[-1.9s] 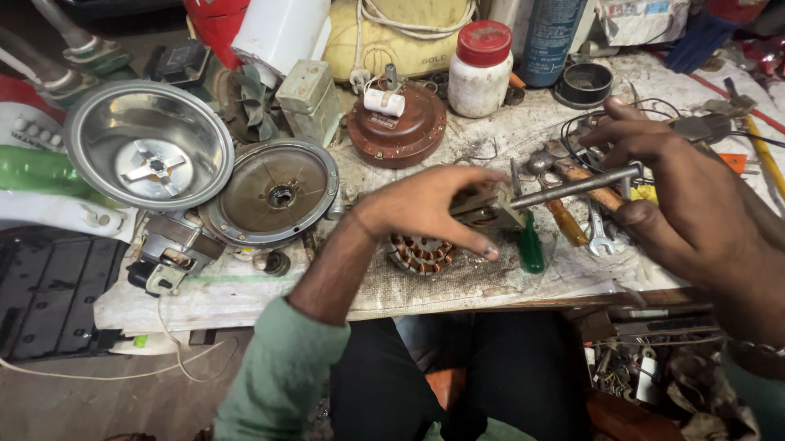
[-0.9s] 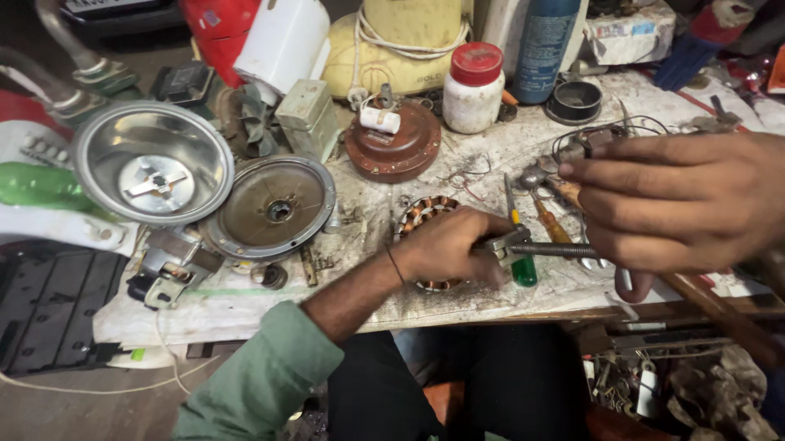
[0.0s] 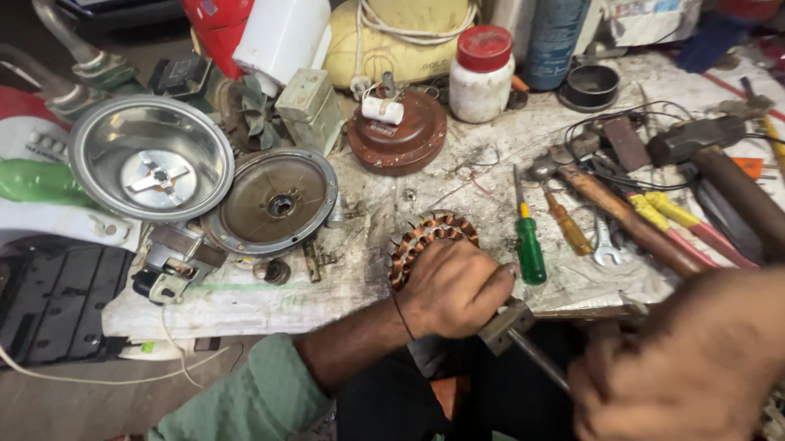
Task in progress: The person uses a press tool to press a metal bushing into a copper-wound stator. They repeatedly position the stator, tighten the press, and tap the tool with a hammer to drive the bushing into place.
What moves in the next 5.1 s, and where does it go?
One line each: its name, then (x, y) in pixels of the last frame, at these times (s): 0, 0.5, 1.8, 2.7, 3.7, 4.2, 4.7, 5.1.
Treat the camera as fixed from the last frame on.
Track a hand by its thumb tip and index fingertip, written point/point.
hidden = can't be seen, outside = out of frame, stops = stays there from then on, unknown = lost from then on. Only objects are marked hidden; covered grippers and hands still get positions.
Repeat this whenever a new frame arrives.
copper-wound stator: (432, 247) (438, 246) (430, 187) (426, 196) (427, 191) (413, 191) (413, 195) (414, 198)
metal screw press tool with T-handle: (518, 337) (531, 336) (513, 226) (516, 249) (505, 243) (493, 233) (489, 241) (494, 249)
left hand: (508, 279)/(503, 278) (504, 280)/(501, 281) (506, 180)/(482, 205) (512, 185)/(486, 220) (500, 182)/(482, 219) (485, 177)/(465, 213) (487, 184)/(466, 215) (489, 191)/(472, 224)
right hand: (616, 404)/(609, 368) (619, 365)/(645, 355) (605, 257)/(569, 228) (610, 306)/(599, 269) (575, 317)/(587, 248) (568, 315)/(530, 192) (582, 356)/(541, 256) (585, 363)/(549, 270)

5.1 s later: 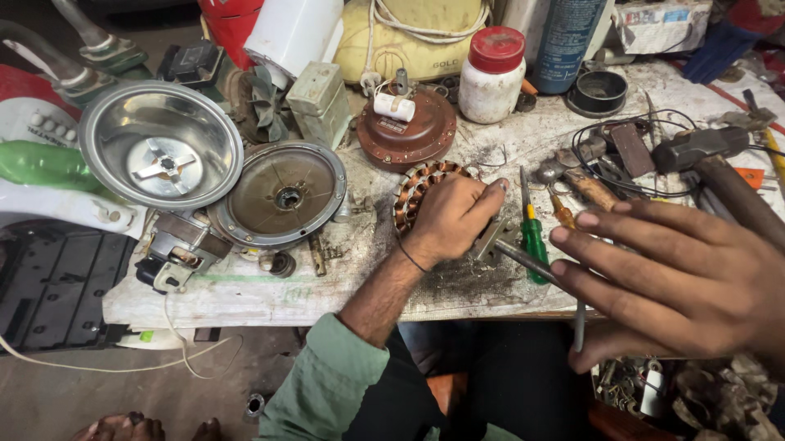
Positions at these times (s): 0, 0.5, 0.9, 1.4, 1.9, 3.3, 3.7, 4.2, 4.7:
copper-wound stator: (426, 195) (431, 198) (429, 199) (452, 201) (474, 222) (458, 227) (476, 222) (475, 222) (469, 228)
metal screw press tool with T-handle: (507, 247) (540, 248) (544, 237) (565, 199) (574, 193) (562, 184) (565, 182) (567, 180) (558, 178)
ball-peen hammer with wooden handle: (599, 196) (599, 196) (599, 196) (599, 196) (632, 219) (742, 116) (681, 223) (584, 260) (558, 274)
left hand: (502, 191)/(482, 223) (522, 190)/(501, 222) (515, 183)/(497, 217) (473, 248)/(448, 147) (484, 268)/(476, 173) (475, 274)/(451, 180) (493, 267)/(476, 174) (496, 265)/(478, 177) (492, 271)/(463, 178)
right hand: (596, 360)/(564, 269) (602, 311)/(643, 244) (618, 282)/(650, 227) (663, 209)/(673, 176) (646, 207)/(668, 172) (747, 148)/(731, 158) (658, 294)/(672, 278) (586, 328)/(597, 292) (566, 337)/(585, 299)

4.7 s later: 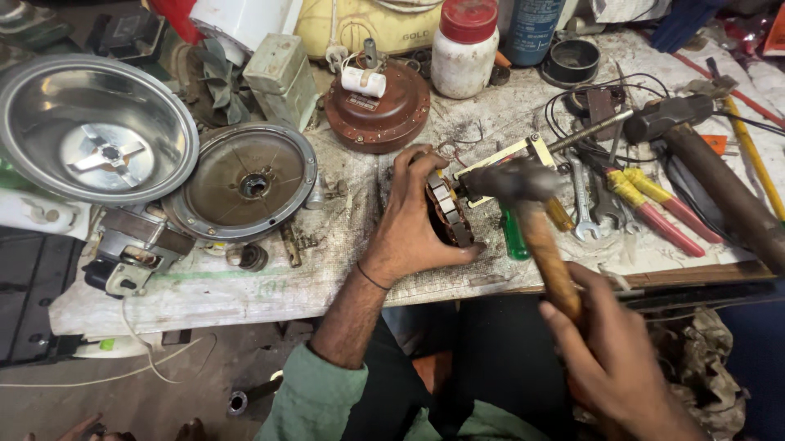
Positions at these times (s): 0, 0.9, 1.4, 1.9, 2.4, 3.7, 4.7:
copper-wound stator: (450, 208) (449, 211) (446, 206) (448, 211) (451, 205) (456, 205) (419, 217)
metal screw press tool with T-handle: (540, 151) (551, 134) (520, 139) (520, 151) (528, 133) (528, 134) (500, 138)
ball-peen hammer with wooden handle: (546, 251) (542, 262) (552, 261) (628, 287) (608, 290) (623, 273) (651, 149)
left hand: (475, 251)/(441, 155) (477, 240)/(427, 155) (472, 244)/(430, 157) (476, 245)/(438, 159) (478, 236)/(432, 156) (483, 242)/(440, 155) (464, 253)/(391, 163)
right hand: (551, 312)/(567, 273) (573, 334)/(596, 282) (571, 325)/(582, 276) (588, 334)/(606, 289) (570, 329)/(594, 274) (588, 323)/(608, 274) (654, 195)/(672, 153)

